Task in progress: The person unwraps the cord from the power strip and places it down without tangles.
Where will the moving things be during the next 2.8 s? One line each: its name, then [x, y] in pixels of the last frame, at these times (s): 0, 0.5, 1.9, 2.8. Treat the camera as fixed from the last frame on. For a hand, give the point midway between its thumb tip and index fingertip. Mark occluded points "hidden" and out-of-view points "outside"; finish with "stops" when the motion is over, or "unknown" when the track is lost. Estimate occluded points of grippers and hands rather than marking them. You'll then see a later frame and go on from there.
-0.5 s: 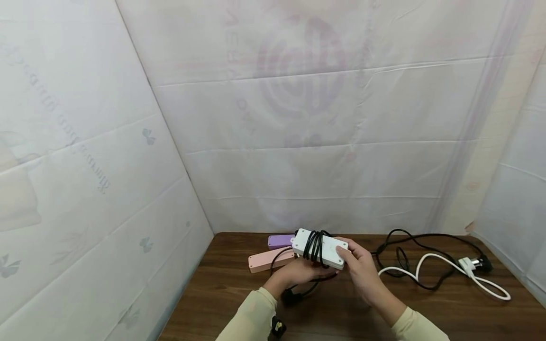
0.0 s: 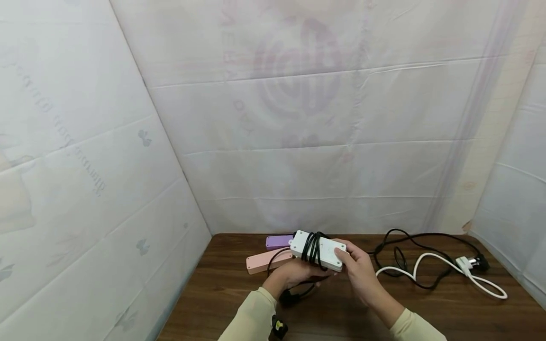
white power strip with black cord: [318, 250] [321, 250] [328, 252] [337, 248]
left hand: [327, 273] [322, 267] [308, 248] [300, 236]
right hand: [326, 245] [329, 246] [336, 247] [343, 245]

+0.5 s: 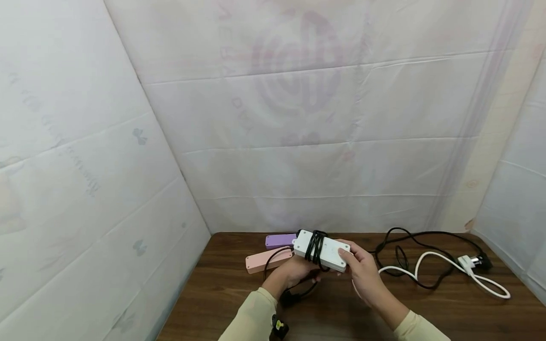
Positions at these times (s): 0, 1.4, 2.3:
white power strip with black cord: [322, 250] [329, 252] [337, 248]
left hand: [322, 267] [308, 248] [300, 235]
right hand: [330, 246] [337, 247] [344, 244]

